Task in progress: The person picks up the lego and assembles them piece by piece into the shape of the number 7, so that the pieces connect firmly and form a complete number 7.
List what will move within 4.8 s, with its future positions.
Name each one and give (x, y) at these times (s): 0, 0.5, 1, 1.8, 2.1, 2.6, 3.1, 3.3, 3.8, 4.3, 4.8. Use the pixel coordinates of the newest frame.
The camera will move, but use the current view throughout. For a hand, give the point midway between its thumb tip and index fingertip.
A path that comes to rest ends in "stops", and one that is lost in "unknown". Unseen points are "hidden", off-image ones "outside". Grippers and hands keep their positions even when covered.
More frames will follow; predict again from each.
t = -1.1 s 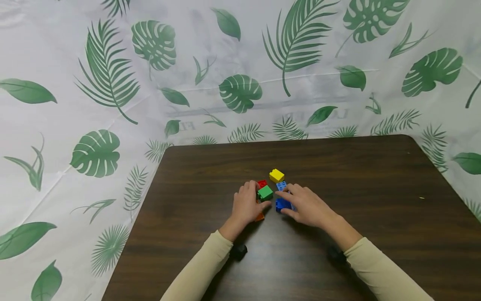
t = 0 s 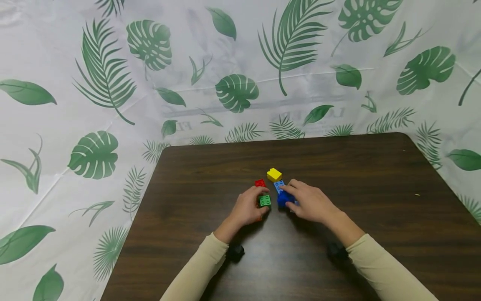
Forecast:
dark blue lego brick: (284, 199) (272, 192) (264, 195) stops
right hand: (284, 197) (273, 192) (266, 195) (266, 196) (268, 194) (268, 196) (268, 196) (268, 196) (273, 183) (273, 172) (277, 172)

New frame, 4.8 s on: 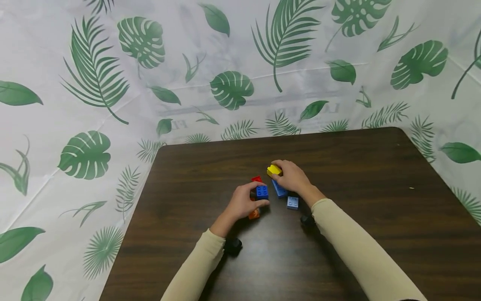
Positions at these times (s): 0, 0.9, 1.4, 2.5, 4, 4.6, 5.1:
yellow lego brick: (274, 171) (286, 173) (261, 186) stops
orange flat lego plate: (254, 214) (254, 214) (254, 214) (254, 214) (254, 208) (261, 213) (264, 206)
right hand: (274, 169) (288, 170) (262, 185) (264, 186) (252, 227) (266, 218) (267, 201)

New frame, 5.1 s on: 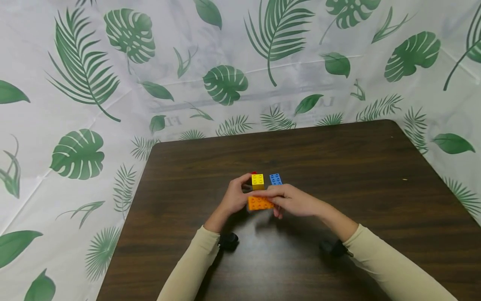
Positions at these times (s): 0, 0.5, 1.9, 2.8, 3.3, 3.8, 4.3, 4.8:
orange flat lego plate: (260, 202) (259, 168) (252, 179) stops
left hand: (263, 185) (264, 185) (263, 187) (264, 188) (264, 189) (249, 182) (255, 177) (253, 177)
right hand: (263, 197) (262, 169) (255, 179) (264, 175) (280, 182) (284, 186) (278, 188) (278, 189)

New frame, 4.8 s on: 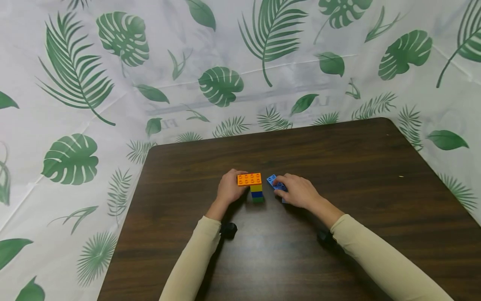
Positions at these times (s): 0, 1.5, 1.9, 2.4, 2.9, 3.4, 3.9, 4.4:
long blue lego brick: (275, 183) (243, 168) (236, 173) stops
left hand: (250, 178) (233, 178) (233, 176) stops
right hand: (276, 189) (248, 170) (240, 174) (239, 175) (242, 172) (242, 171) (242, 171) (260, 169)

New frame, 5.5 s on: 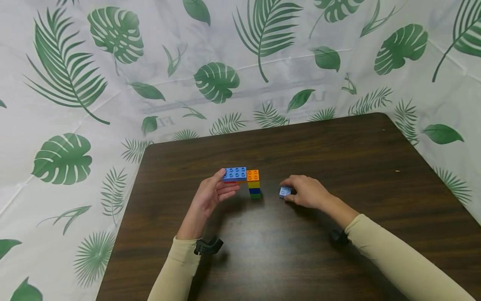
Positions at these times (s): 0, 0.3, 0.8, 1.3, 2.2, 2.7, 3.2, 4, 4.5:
green lego brick: (255, 196) (255, 196) (255, 196) (255, 196) (255, 196) (255, 196) (256, 195) (277, 213) (279, 217)
dark blue lego brick: (255, 191) (255, 191) (255, 191) (255, 191) (255, 191) (255, 191) (255, 190) (275, 198) (276, 203)
yellow lego brick: (254, 185) (254, 185) (254, 185) (254, 185) (254, 185) (254, 185) (254, 184) (272, 185) (272, 190)
orange flat lego plate: (252, 176) (252, 176) (252, 176) (252, 176) hidden hidden hidden (263, 178) (263, 185)
small red lego plate: (231, 182) (231, 183) (230, 183) (231, 183) (229, 183) (230, 182) (230, 182) (249, 180) (250, 188)
long blue lego brick: (235, 174) (236, 174) (235, 174) (236, 174) (234, 173) (234, 173) (235, 174) (253, 174) (255, 181)
small pale blue lego brick: (285, 192) (282, 184) (270, 168) (256, 171) (251, 171) (252, 172) (253, 173) (269, 170) (270, 178)
left hand: (231, 172) (231, 173) (231, 173) (232, 173) (230, 172) (230, 173) (226, 170) (244, 177) (247, 184)
right hand: (284, 192) (283, 184) (269, 168) (256, 172) (251, 173) (252, 173) (253, 173) (273, 170) (274, 179)

